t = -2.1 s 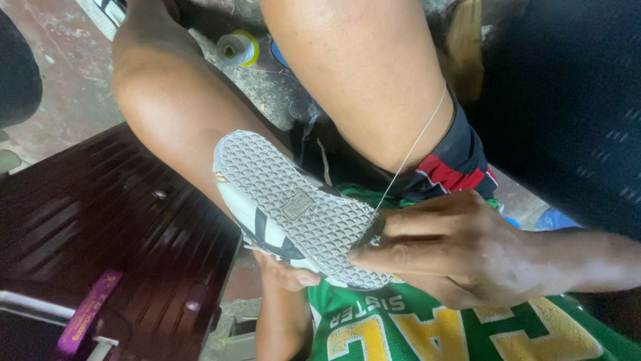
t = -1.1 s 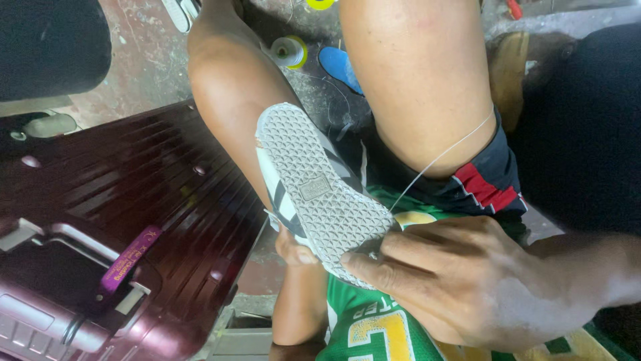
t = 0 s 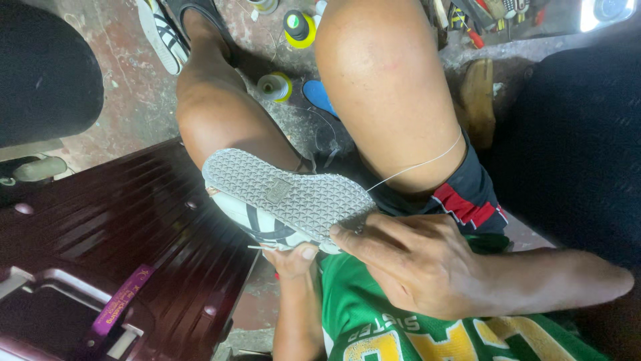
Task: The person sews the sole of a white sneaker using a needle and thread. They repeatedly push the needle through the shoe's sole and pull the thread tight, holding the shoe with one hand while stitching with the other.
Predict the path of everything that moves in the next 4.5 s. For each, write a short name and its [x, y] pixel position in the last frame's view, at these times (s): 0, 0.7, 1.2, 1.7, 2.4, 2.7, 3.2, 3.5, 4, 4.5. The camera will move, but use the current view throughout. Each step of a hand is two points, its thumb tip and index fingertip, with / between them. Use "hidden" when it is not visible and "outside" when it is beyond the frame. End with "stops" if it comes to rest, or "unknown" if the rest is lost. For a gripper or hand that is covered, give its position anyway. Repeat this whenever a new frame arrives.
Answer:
white sneaker with black stripes: [283, 201] [284, 198] [287, 195] [285, 195] [295, 205] [290, 196] [296, 191] [298, 190] [299, 190] [322, 179]
white sewing thread: [413, 166] [413, 166] [413, 166] [413, 166] [413, 166] [413, 166] [413, 166] [413, 166] [413, 166] [196, 177]
left hand: [307, 249]/[272, 197] [306, 246]/[273, 194] [307, 245]/[271, 192] [309, 243]/[273, 194] [338, 239]/[326, 217] [340, 228]/[320, 209] [343, 224]/[328, 219] [342, 223]/[333, 215] [335, 228]/[330, 215] [215, 201]/[217, 193]
right hand: [367, 258]/[340, 229] [377, 262]/[347, 232] [377, 254]/[347, 226] [377, 254]/[350, 221] [386, 233]/[358, 214] [368, 214]/[347, 201] [369, 222]/[352, 202] [370, 229]/[366, 211] [370, 210]/[359, 204] [388, 206]/[375, 200]

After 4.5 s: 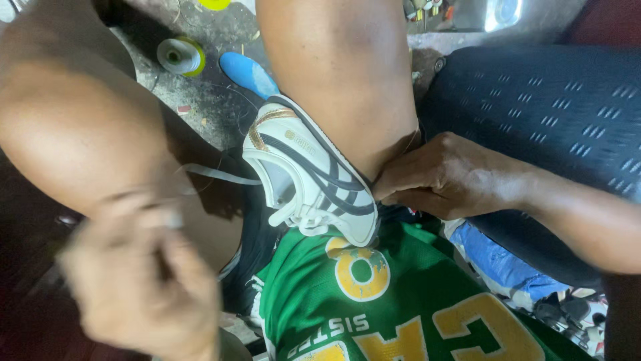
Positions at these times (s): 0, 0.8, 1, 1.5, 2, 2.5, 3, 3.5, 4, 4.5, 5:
white sneaker with black stripes: [312, 172] [305, 177] [308, 180] [291, 198] [288, 199] [302, 176] [296, 189] [293, 187] [289, 192] [286, 213] [286, 212]
wooden-handled stitching awl: hidden hidden hidden hidden hidden hidden [405, 175] [405, 175] [405, 175] [367, 203] hidden
white sewing thread: [215, 174] [267, 221] [405, 143] [393, 147] [395, 141] [323, 168] [231, 204] [196, 202] [389, 163] [396, 162] [402, 160]
left hand: [179, 209]/[183, 197] [228, 189]/[249, 200] [277, 190]/[273, 198] [307, 222]/[301, 204] [296, 221]/[298, 208] [255, 236]/[251, 226] [226, 209]/[220, 205] [291, 230]/[276, 229] [296, 225]/[291, 224] [298, 240]/[298, 224] [292, 241]/[290, 226]
right hand: [395, 203]/[381, 197] [395, 199]/[370, 198] [404, 201]/[369, 200] [387, 220]/[364, 210] [390, 217]/[360, 206] [386, 205]/[355, 170] [330, 276]/[314, 261] [357, 283]/[343, 268] [337, 295]/[319, 271] [389, 219]/[381, 209] [387, 232]/[371, 220]

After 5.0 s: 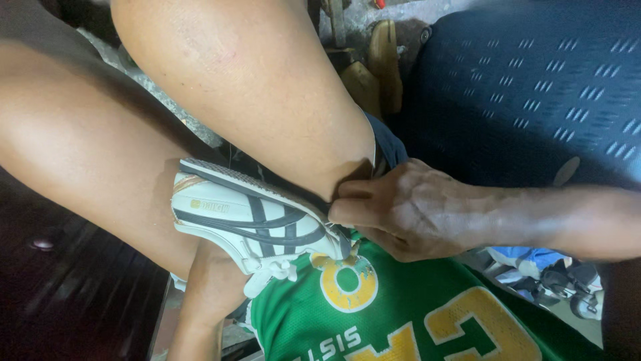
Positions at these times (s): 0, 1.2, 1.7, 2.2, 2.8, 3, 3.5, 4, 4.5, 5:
white sneaker with black stripes: [260, 221] [256, 206] [261, 206] [234, 197] [233, 182] [231, 184] [235, 183] [233, 189] [260, 198] [255, 214]
wooden-handled stitching awl: hidden hidden hidden hidden [349, 247] [342, 249] [321, 253] [320, 249] [342, 231] [359, 217]
white sewing thread: [375, 155] [360, 140] [355, 185] [360, 178] [333, 214] [369, 219] [358, 153] [344, 158] [352, 190] [341, 218]
left hand: [272, 248]/[270, 233] [277, 241]/[275, 217] [245, 234]/[245, 218] [343, 210]/[340, 198] [323, 224]/[337, 180] [330, 233]/[334, 174] [363, 243]/[315, 153] [359, 236]/[306, 143] [241, 226]/[240, 210] [167, 250]/[162, 306]
right hand: [365, 232]/[347, 221] [340, 232]/[360, 206] [389, 169]/[427, 150] [375, 220]/[405, 189] [370, 250]/[383, 238] [434, 248]/[438, 244] [413, 101]/[411, 96] [388, 192]/[367, 161] [370, 213]/[343, 174] [323, 251]/[316, 210]

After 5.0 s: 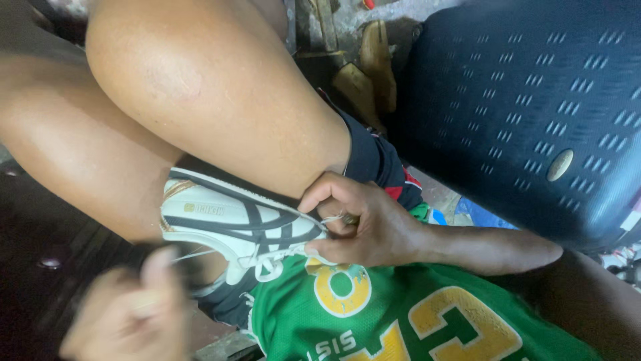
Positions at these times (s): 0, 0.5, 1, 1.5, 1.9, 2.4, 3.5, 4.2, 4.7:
white sneaker with black stripes: [245, 221] [247, 218] [252, 227] [251, 232] [250, 239] [253, 250] [234, 247] [234, 243] [233, 219]
white sewing thread: [329, 221] [329, 215] [331, 206] [340, 221] [340, 234] [341, 187] [357, 184] stops
left hand: [165, 259]/[162, 312] [228, 254]/[217, 253] [271, 256]/[253, 240] [264, 265]/[249, 250] [272, 273]/[268, 255] [274, 279]/[264, 254] [245, 309]/[203, 239] [260, 298]/[230, 236] [294, 260]/[275, 233]
right hand: [313, 254]/[305, 214] [318, 253]/[306, 207] [374, 253]/[332, 185] [351, 244]/[344, 218] [347, 186]/[358, 212] [310, 222]/[346, 229] [358, 249]/[334, 247] [339, 287]/[304, 271] [346, 248]/[313, 227]

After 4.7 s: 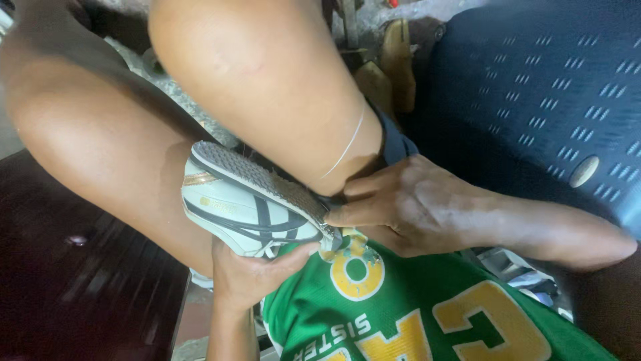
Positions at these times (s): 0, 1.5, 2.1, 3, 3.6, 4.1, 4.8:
white sneaker with black stripes: [255, 204] [305, 178] [292, 187] [278, 207] [274, 212] [275, 214] [265, 210]
wooden-handled stitching awl: hidden hidden hidden [389, 171] [341, 199] hidden hidden
white sewing thread: [348, 148] [171, 200] [370, 144] [249, 264] [343, 165] [352, 144] [356, 153]
left hand: [312, 247]/[294, 220] [111, 232]/[107, 224] [281, 220]/[276, 216] [224, 266]/[220, 262] [278, 230]/[275, 219] [285, 241]/[290, 225] [279, 234]/[273, 212]
right hand: [364, 238]/[333, 215] [384, 185]/[368, 178] [377, 191]/[358, 171] [329, 304]/[328, 287] [371, 208]/[347, 193] [369, 224]/[355, 215] [375, 228]/[346, 219]

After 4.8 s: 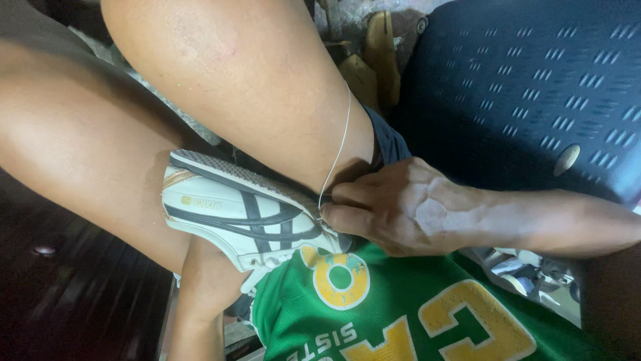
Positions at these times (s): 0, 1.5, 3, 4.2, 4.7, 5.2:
white sneaker with black stripes: [250, 213] [236, 201] [220, 201] [247, 209] [249, 209] [256, 218]
white sewing thread: [340, 150] [352, 195] [392, 123] [339, 198] stops
left hand: [266, 237]/[259, 215] [371, 237]/[343, 210] [353, 251]/[304, 168] [220, 249]/[218, 258] [204, 249]/[193, 255] [266, 243]/[251, 233]
right hand: [363, 225]/[333, 218] [378, 219]/[410, 192] unknown

